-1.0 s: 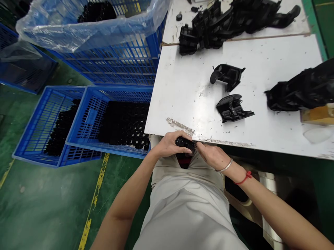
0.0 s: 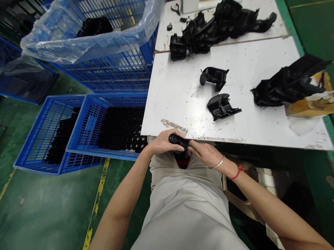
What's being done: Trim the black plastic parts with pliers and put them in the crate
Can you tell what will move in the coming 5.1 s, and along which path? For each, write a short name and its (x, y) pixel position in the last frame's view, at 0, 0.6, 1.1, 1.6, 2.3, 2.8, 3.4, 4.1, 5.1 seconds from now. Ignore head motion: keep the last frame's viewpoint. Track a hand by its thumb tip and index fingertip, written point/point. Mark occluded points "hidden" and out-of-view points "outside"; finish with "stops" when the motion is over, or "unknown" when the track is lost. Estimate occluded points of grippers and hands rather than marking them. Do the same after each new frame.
black plastic molded part: (178, 142) (180, 143) (179, 143) (179, 143) (180, 143) (179, 143) (178, 157) (174, 161) (179, 169)
red-handled pliers: hidden hidden hidden hidden (191, 146) (191, 145) (198, 154) (193, 162) (217, 165)
left hand: (185, 149)/(183, 139) (185, 150)/(183, 140) (185, 150)/(184, 140) (185, 150)/(184, 140) (185, 150)/(184, 140) (183, 148)/(181, 137) (172, 161)/(178, 144) (164, 159)/(179, 141) (193, 182)/(180, 160)
right hand: (190, 149)/(191, 151) (192, 148)/(195, 151) (190, 149)/(194, 154) (188, 148)/(193, 153) (191, 149)/(194, 150) (192, 146)/(191, 149) (188, 156)/(182, 155) (181, 165)/(175, 161) (202, 166)/(195, 159)

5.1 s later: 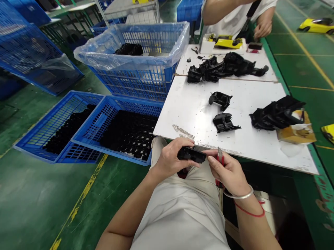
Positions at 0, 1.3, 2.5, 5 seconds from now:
black plastic molded part: (192, 155) (189, 159) (194, 149) (196, 72)
red-handled pliers: (221, 158) (216, 153) (220, 142) hidden
left hand: (201, 167)/(194, 147) (179, 148)/(187, 145) (191, 139)/(193, 137) (196, 77)/(200, 59)
right hand: (209, 156)/(202, 154) (206, 152)/(203, 140) (215, 140)/(211, 130) unknown

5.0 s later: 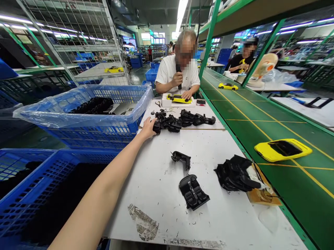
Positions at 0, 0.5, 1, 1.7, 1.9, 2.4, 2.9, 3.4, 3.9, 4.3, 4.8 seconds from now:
black plastic molded part: (181, 159) (181, 159) (181, 159) (152, 192) (141, 222) outside (143, 213) stops
left hand: (155, 134)/(157, 119) (161, 132)/(153, 118) (174, 150)/(170, 137) (145, 207)/(145, 198) (129, 245)/(131, 223) outside (134, 215)/(133, 206) outside outside outside outside

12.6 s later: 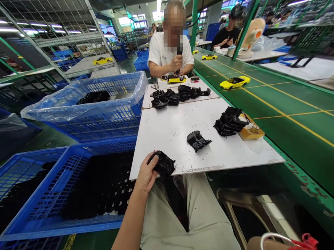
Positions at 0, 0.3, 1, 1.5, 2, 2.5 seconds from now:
black plastic molded part: (163, 165) (168, 174) (173, 178) stops
left hand: (158, 155)/(158, 152) (170, 167)/(167, 158) (181, 184)/(178, 170) stops

